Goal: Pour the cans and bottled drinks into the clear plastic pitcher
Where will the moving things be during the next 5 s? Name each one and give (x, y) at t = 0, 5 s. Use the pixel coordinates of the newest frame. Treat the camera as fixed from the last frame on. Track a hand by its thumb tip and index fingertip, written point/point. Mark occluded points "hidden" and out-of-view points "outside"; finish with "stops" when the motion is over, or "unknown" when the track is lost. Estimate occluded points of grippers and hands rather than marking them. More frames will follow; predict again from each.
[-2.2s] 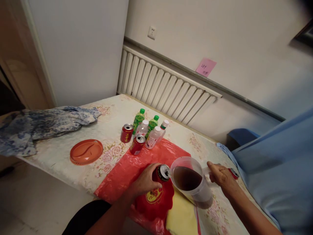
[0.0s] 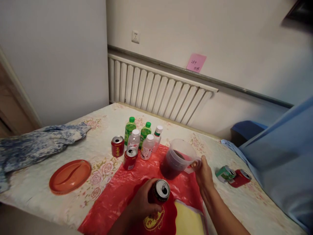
red can with dark rim: (159, 193) (223, 173)
left hand: (158, 210)/(162, 182) (135, 162)/(125, 151)

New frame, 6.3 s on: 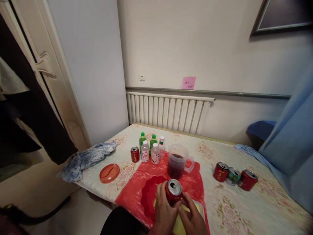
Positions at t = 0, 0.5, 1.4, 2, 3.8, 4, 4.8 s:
clear plastic pitcher: (177, 162) (177, 162) (177, 162) (177, 162) (177, 162) (176, 159) (188, 174)
red can with silver top: (173, 193) (180, 196) (184, 208) (180, 199) (154, 199) stops
left hand: (174, 202)/(167, 183) (177, 211)/(171, 190) (182, 226)/(181, 192) (180, 212)/(175, 188) (158, 206)/(151, 191) (157, 206)/(151, 189) (157, 213)/(151, 190)
right hand: (179, 205)/(179, 193) (181, 207)/(185, 189) (186, 218)/(181, 190) (179, 210)/(181, 182) (189, 151)/(188, 155) (189, 151)/(187, 156) (204, 155)/(209, 168)

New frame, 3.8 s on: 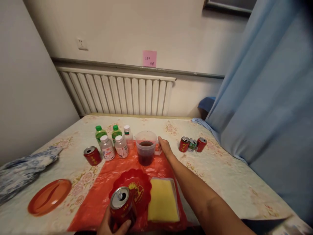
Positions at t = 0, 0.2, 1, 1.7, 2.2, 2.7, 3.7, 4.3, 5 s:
clear plastic pitcher: (146, 148) (145, 149) (157, 167) (172, 197) (169, 195) (167, 200) (157, 186) (149, 183) (143, 184)
red can with silver top: (123, 207) (121, 208) (121, 212) (130, 208) (130, 201) (131, 203) (130, 180) (130, 181) (128, 183)
left hand: (128, 214)/(119, 197) (127, 216)/(117, 196) (126, 227)/(117, 199) (134, 223)/(124, 195) (133, 217)/(124, 190) (133, 219)/(127, 189) (129, 193)/(129, 170) (128, 194)/(129, 172) (126, 198)/(127, 174)
right hand: (157, 137)/(156, 141) (157, 137)/(156, 142) (171, 140)/(177, 153) (183, 164)/(194, 180) (179, 164)/(192, 181) (176, 167)/(191, 183) (166, 160)/(179, 175) (158, 159)/(172, 169) (150, 160)/(167, 169)

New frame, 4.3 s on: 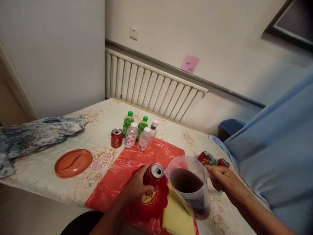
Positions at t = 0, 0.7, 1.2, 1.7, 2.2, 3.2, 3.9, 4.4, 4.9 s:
clear plastic pitcher: (189, 186) (184, 185) stops
right hand: (204, 164)/(217, 181) (195, 162)/(212, 178) (192, 164)/(211, 177) (191, 164)/(209, 176) stops

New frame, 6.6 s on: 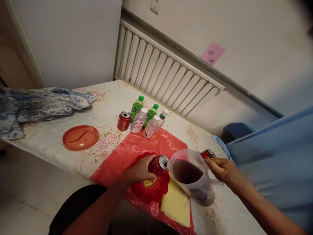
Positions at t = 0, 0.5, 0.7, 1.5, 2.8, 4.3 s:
clear plastic pitcher: hidden (192, 176) (192, 176) (191, 176) hidden (180, 138)

